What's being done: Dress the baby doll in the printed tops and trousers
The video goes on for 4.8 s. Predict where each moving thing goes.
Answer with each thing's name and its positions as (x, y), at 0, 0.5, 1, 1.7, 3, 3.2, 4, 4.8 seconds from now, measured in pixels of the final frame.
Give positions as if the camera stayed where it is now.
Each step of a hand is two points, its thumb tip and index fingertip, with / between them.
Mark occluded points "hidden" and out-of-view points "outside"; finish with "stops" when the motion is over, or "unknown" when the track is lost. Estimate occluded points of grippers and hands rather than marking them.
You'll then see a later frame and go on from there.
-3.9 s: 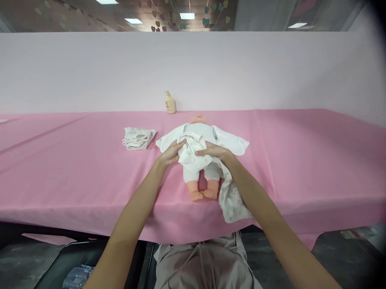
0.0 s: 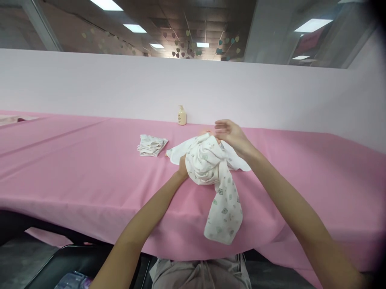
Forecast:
printed baby trousers: hidden (211, 177) (211, 179) (211, 185) (213, 182) (214, 181) (213, 180) (209, 179)
baby doll: hidden (203, 155) (202, 157) (208, 164) stops
right hand: (216, 138)/(215, 126) (199, 157)/(198, 144) (197, 163)/(197, 148) (208, 159)/(206, 157) (217, 149)/(224, 154) unknown

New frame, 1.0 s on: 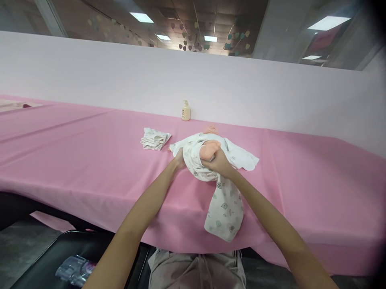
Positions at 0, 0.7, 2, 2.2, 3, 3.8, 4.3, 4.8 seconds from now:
printed baby trousers: (214, 177) (213, 182) (216, 179) (216, 179) (216, 177) (211, 176) (206, 174) (206, 171)
baby doll: (206, 154) (211, 161) stops
left hand: (192, 142)/(198, 150) (197, 144)/(199, 147) (204, 149)/(204, 145) (207, 151)/(210, 145) (212, 152)/(210, 151) (212, 162)/(212, 162) (205, 152)/(210, 156) (208, 159)/(210, 159)
right hand: (201, 160)/(202, 144) (211, 157)/(209, 155) (222, 147)/(228, 152) unknown

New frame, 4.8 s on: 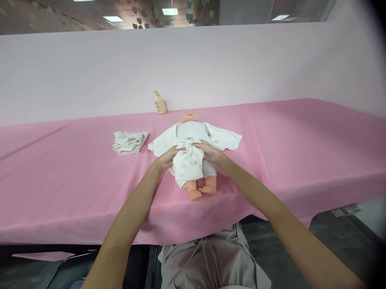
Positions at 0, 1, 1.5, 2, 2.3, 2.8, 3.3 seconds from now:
left hand: (188, 150)/(190, 149) (187, 148)/(191, 148) (186, 160)/(192, 149) (189, 152)/(192, 150) (186, 160)/(192, 153) (189, 161)/(194, 151) (186, 166)/(194, 151)

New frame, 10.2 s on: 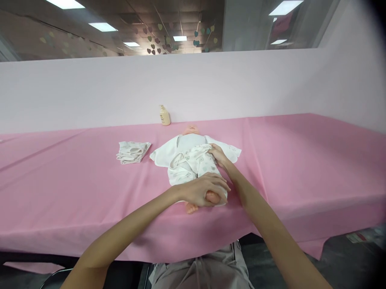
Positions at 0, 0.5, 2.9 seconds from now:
printed baby trousers: (196, 167) (197, 177) (195, 179)
left hand: (216, 204)/(228, 207) (208, 164)/(215, 160) (180, 153)/(178, 156)
right hand: (208, 152)/(206, 147) (212, 140)/(208, 146) unknown

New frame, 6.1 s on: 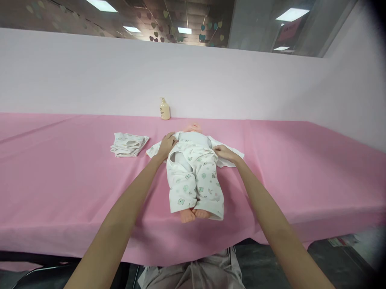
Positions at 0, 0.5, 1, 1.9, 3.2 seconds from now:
left hand: (177, 140)/(177, 144) (176, 140)/(174, 144) (188, 136)/(186, 135) unknown
right hand: (213, 153)/(214, 157) (208, 137)/(207, 139) (201, 134)/(200, 135) (217, 141)/(216, 140) (201, 142)/(206, 143)

